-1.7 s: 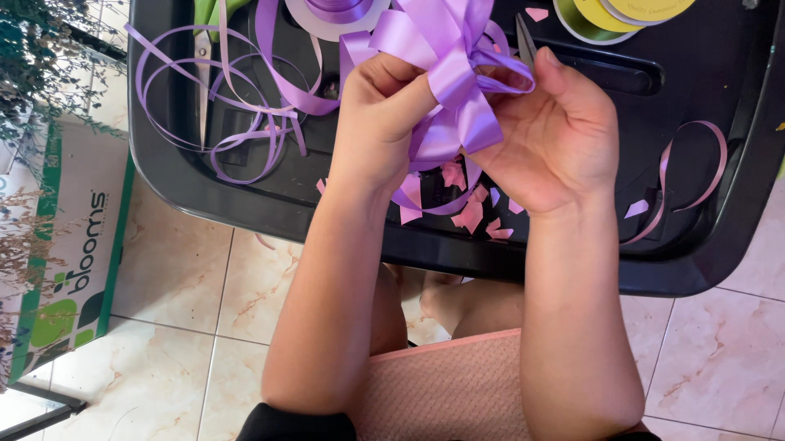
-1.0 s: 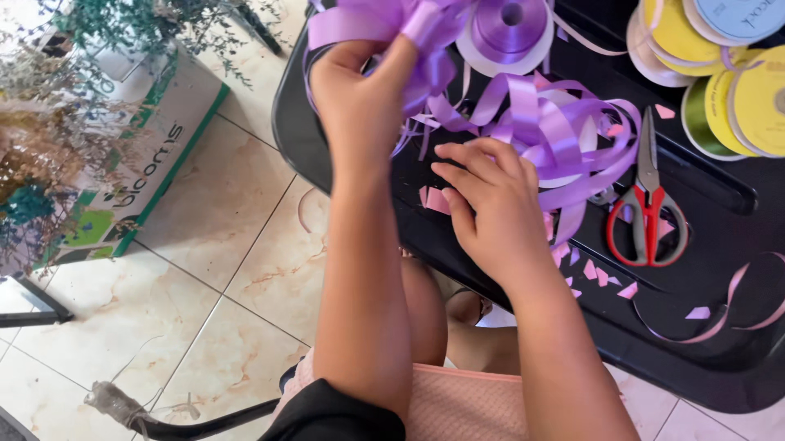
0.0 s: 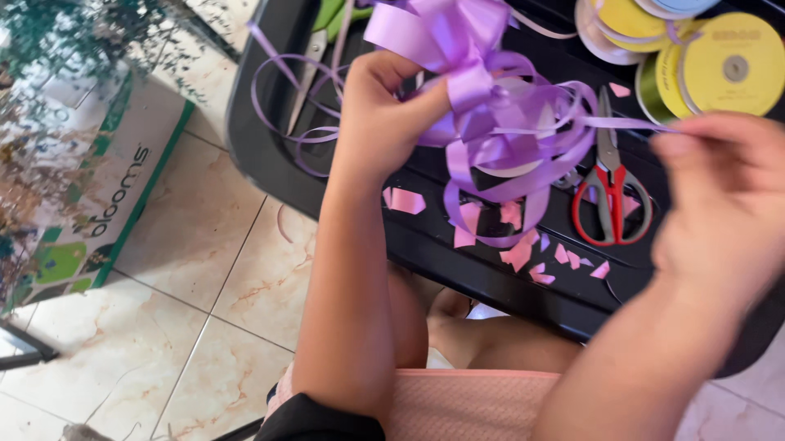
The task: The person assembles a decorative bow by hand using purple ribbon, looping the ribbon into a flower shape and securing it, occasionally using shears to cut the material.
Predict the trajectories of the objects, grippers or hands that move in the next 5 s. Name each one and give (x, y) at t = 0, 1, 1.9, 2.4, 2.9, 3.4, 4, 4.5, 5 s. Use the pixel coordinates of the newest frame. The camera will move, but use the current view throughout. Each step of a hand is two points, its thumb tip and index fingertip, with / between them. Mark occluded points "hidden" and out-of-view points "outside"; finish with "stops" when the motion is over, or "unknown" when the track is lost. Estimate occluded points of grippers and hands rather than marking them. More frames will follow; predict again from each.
purple satin ribbon bow: (456, 59) (494, 90) (497, 77) (502, 98) (491, 97) (493, 98) (493, 75) (504, 71) (506, 84)
thin purple ribbon strip: (619, 124) (535, 118) (537, 111) (529, 126) (529, 138) (566, 115) (540, 122) (510, 134) (507, 142)
left hand: (470, 77)/(424, 106) (502, 110)/(452, 140) (507, 95)/(485, 123) (509, 124)/(447, 137) (492, 122)/(439, 135) (488, 123)/(449, 137) (485, 98)/(445, 118) (506, 95)/(455, 122) (504, 109)/(452, 127)
right hand: (672, 131)/(698, 124) (540, 131)/(539, 116) (557, 87)/(538, 89) (541, 109)/(523, 98) (519, 145)/(531, 135) (594, 107)/(600, 102) (553, 102)/(558, 95) (532, 98)/(546, 89) (520, 144)/(564, 78)

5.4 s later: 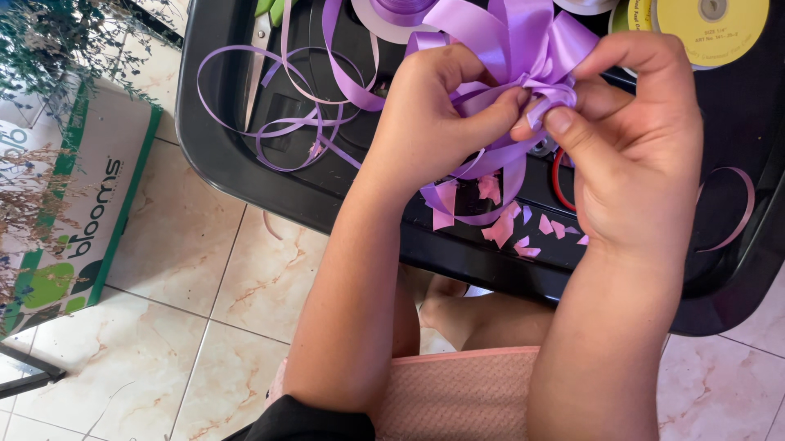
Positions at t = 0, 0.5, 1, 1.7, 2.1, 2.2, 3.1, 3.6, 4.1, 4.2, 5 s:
purple satin ribbon bow: (520, 69) (511, 61) (509, 58) (544, 80) (561, 95) (564, 95) (559, 107) (575, 104) (552, 103) (548, 101) (468, 70)
thin purple ribbon strip: (537, 113) (522, 106) (516, 101) (513, 123) (472, 136) (458, 140) (377, 166) (370, 165) (526, 132) (520, 130) (571, 90)
left hand: (518, 92)/(464, 116) (511, 87)/(470, 110) (505, 87)/(471, 108) (517, 133)/(503, 132) (523, 144)/(528, 140) (519, 145)/(524, 143) (506, 161)/(506, 163) (513, 160)/(526, 154) (524, 135)/(511, 141) (528, 135)/(542, 134) (468, 100)/(469, 86)
right hand: (542, 108)/(586, 76) (518, 112)/(530, 90) (529, 102)/(523, 95) (541, 105)/(536, 107) (547, 127)/(648, 37) (546, 130)/(645, 35) (560, 140)/(608, 48) (557, 134)/(608, 35) (617, 88)/(605, 44) (555, 128)/(561, 89) (622, 95)/(622, 90)

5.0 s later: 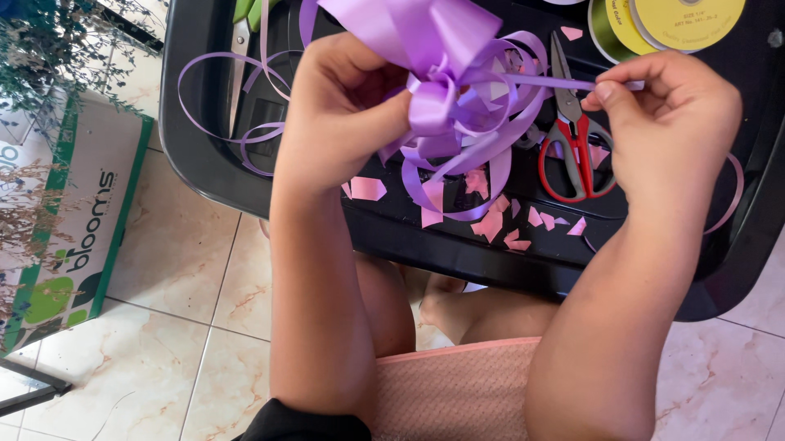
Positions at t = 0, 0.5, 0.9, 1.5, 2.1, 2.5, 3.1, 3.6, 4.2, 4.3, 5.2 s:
purple satin ribbon bow: (435, 67) (480, 59) (493, 72) (504, 92) (505, 77) (518, 78) (509, 85) (503, 88) (508, 90) (508, 88) (489, 88)
thin purple ribbon strip: (546, 82) (553, 72) (559, 108) (562, 127) (565, 121) (548, 150) (542, 155) (547, 153) (578, 57) (603, 59) (591, 81)
left hand: (437, 97)/(438, 83) (478, 84)/(474, 83) (504, 88)/(469, 113) (506, 114)/(499, 128) (500, 100)/(501, 96) (527, 112)/(531, 99) (514, 114)/(526, 100) (498, 122)/(443, 122) (501, 117)/(515, 110) (502, 117)/(515, 110) (491, 120)/(502, 98)
right hand: (601, 84)/(600, 79) (546, 101)/(536, 48) (555, 97)/(552, 85) (554, 120)/(542, 104) (559, 107)/(539, 85) (517, 114)/(529, 123) (618, 42)/(592, 103) (624, 43)/(613, 95) (544, 70)/(549, 77) (553, 63)/(571, 85) (519, 95)/(557, 91)

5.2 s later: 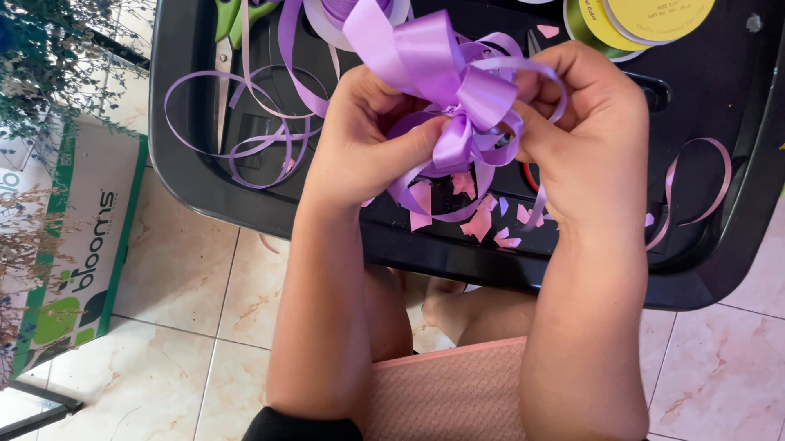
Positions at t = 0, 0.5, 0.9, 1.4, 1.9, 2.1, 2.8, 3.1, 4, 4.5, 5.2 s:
purple satin ribbon bow: (451, 93) (456, 98) (450, 98) (454, 103) (454, 106) (450, 106) (446, 104) (447, 104) (446, 101) (441, 94) (482, 115)
thin purple ribbon strip: (549, 80) (518, 134) (512, 136) (525, 114) (530, 87) (522, 102) (532, 105) (526, 113) (516, 116) (508, 121) (581, 98)
left hand: (455, 124)/(464, 101) (459, 130)/(470, 104) (456, 129)/(463, 109) (455, 132)/(469, 111) (457, 138)/(471, 114) (453, 138)/(466, 116) (450, 135)/(464, 115) (453, 135)/(466, 114) (446, 130)/(460, 112) (442, 128)/(452, 104) (465, 140)/(477, 132)
right hand: (485, 97)/(520, 91) (515, 75)/(492, 95) (501, 117)/(496, 126) (499, 112)/(508, 105) (548, 54)/(532, 79) (521, 82)/(548, 78) (512, 125)/(530, 84) (516, 119)/(520, 107) (535, 81)/(546, 66) (532, 88)/(515, 93) (658, 30)/(664, 38)

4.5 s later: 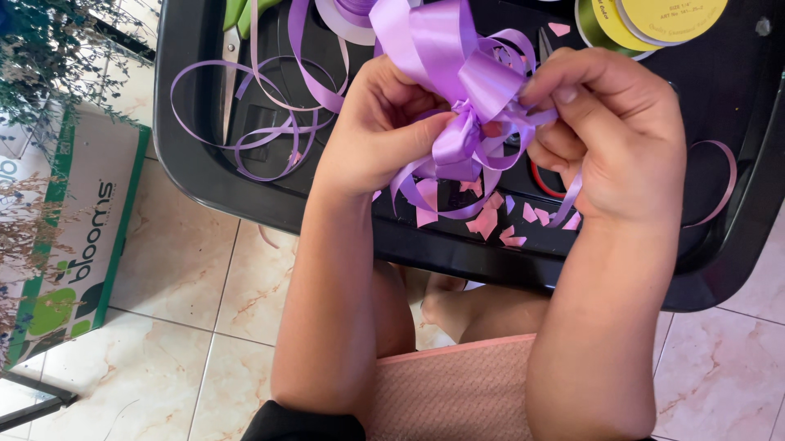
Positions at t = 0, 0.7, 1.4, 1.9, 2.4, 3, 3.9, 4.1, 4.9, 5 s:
purple satin ribbon bow: (461, 88) (500, 111) (590, 184) (659, 239) (665, 249) (711, 315) (684, 298) (679, 292) (693, 290) (691, 287)
thin purple ribbon strip: (527, 118) (603, 95) (665, 252) (667, 319) (713, 312) (751, 243) (673, 224) (660, 216) (663, 197) (653, 195)
left hand: (460, 122)/(471, 99) (481, 136)/(495, 127) (591, 154)/(600, 159) (668, 207)/(641, 273) (673, 232)/(675, 277) (703, 351)/(691, 352) (663, 271)/(661, 294) (658, 262)/(655, 288) (668, 259)/(662, 265) (667, 255)/(668, 258)
right hand: (553, 85)/(535, 90) (688, 27)/(691, 36) (763, 355)/(708, 343) unknown

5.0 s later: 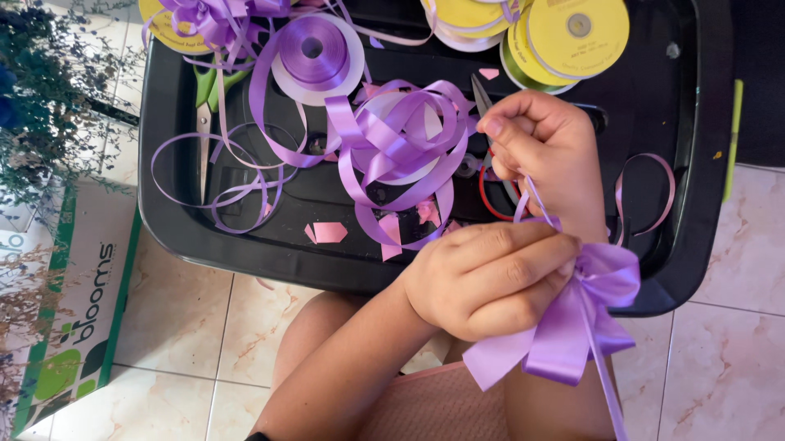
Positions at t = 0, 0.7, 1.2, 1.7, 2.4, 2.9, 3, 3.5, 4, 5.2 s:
purple satin ribbon bow: (574, 304) (559, 294) (563, 285) (610, 286) (402, 139) (429, 143) (415, 149) (443, 198) (422, 165) (436, 197)
thin purple ribbon strip: (548, 223) (572, 278) (570, 281) (580, 295) (475, 153) (505, 141) (492, 148) (473, 162) (422, 138) (457, 157)
left hand: (550, 277)/(557, 279) (550, 267)/(569, 253) (547, 262)/(571, 255) (557, 372)/(593, 279) (356, 124)/(366, 116) (372, 118)/(388, 133) (363, 117)/(379, 133) (455, 176)/(461, 186) (416, 145)/(421, 147) (412, 188)/(400, 202)
right hand: (485, 116)/(487, 128) (482, 114)/(484, 132) (514, 96)/(510, 111) (524, 91)/(520, 105) (505, 147)/(521, 175) (538, 128)/(574, 156) (527, 132)/(569, 164) (514, 159)/(486, 173) (432, 143)/(428, 147) (461, 135)/(460, 139)

